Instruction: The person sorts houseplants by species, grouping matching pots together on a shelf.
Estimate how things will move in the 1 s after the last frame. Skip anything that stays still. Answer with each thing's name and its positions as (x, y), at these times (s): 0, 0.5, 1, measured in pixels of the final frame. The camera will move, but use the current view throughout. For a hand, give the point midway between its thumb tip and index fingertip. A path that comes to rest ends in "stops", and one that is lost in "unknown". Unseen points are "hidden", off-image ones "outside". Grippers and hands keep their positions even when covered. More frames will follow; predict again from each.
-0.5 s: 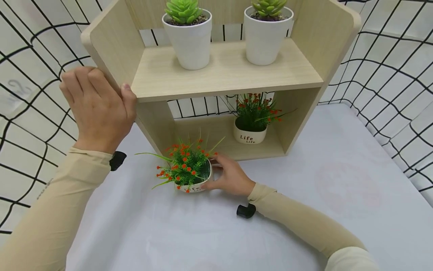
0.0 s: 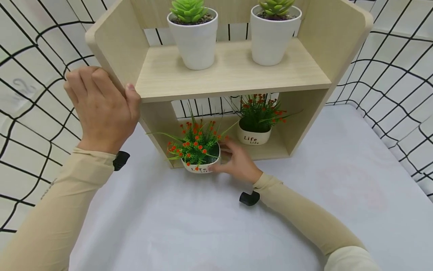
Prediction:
white pot with orange flowers: (200, 154) (198, 138) hidden
right hand: (203, 155) (201, 143) unknown

